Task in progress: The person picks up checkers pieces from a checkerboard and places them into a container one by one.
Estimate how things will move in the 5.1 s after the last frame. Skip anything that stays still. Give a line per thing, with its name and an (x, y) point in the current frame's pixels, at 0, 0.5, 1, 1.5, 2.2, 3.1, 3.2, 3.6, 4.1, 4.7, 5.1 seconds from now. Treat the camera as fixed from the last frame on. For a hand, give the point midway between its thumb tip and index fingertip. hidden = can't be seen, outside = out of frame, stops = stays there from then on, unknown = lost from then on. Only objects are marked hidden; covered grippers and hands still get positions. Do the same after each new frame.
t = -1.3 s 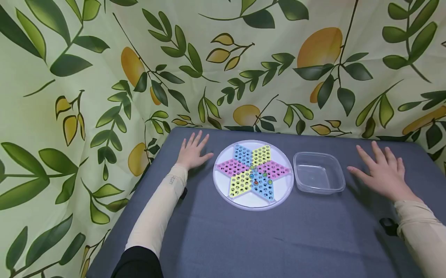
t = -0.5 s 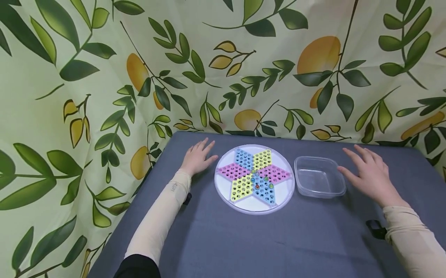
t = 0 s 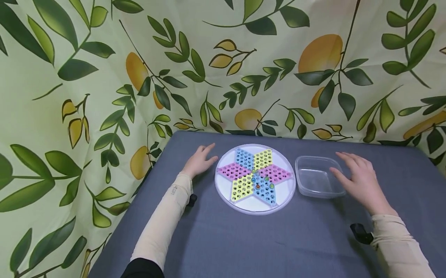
yellow-green glass marble: (272, 186) (272, 186) (272, 186) (272, 186) (272, 186) (271, 185) (271, 185) (271, 184) (271, 183) (290, 171) (299, 172)
left hand: (217, 151) (218, 156) (220, 159) (220, 164) stops
right hand: (339, 162) (324, 161) (299, 168) (281, 177) (274, 182) (273, 187) (273, 187) (273, 188) (274, 188) (292, 174) (301, 173)

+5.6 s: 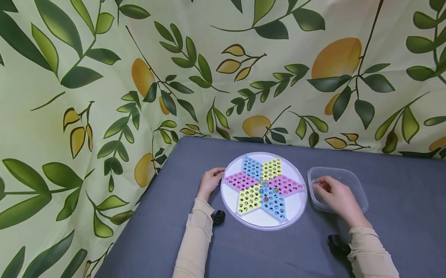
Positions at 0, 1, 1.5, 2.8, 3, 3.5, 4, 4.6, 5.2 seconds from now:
right hand: (318, 186) (325, 183) (323, 181) (305, 172) (296, 179) (282, 189) (279, 190) stops

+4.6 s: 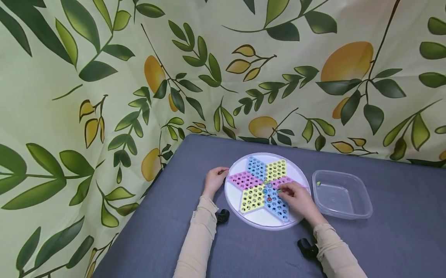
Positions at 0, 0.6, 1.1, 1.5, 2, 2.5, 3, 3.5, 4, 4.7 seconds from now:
green glass marble: (279, 191) (280, 190) (282, 188) (287, 181) (309, 174) (321, 176) (320, 179) (321, 181) (321, 182) hidden
right hand: (283, 193) (283, 193) (283, 191) (290, 182) (312, 176) (325, 176) (325, 179) (326, 181) (326, 182) (328, 179)

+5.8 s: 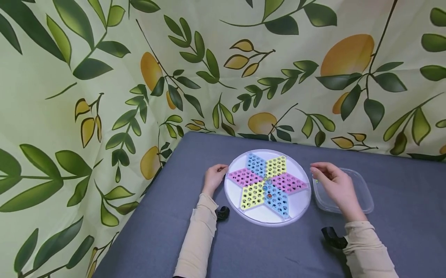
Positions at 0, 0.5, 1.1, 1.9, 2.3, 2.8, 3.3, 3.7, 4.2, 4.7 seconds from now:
red glass marble: (269, 195) (269, 195) (269, 195) (270, 194) (270, 195) (270, 195) (275, 193) (285, 182) (313, 169) (319, 173)
right hand: (316, 169) (288, 178) (273, 189) (271, 195) (271, 197) (270, 198) (275, 195) (287, 182) (319, 169) (324, 172)

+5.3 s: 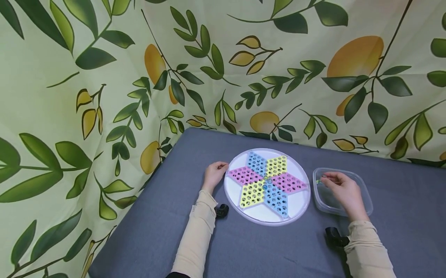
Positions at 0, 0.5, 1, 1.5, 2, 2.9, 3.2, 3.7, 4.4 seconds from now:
right hand: (327, 177) (329, 176) (328, 176) (330, 174) (325, 169) (292, 178) (289, 182) (287, 183) (280, 189)

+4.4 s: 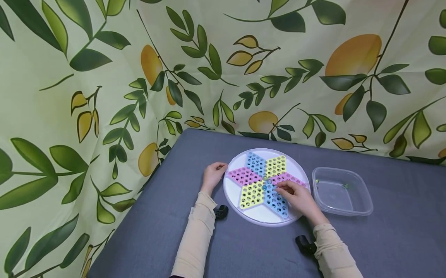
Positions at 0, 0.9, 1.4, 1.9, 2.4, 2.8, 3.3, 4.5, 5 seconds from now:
right hand: (280, 190) (276, 192) (272, 192) (270, 192) (271, 194) (273, 189) (270, 189) stops

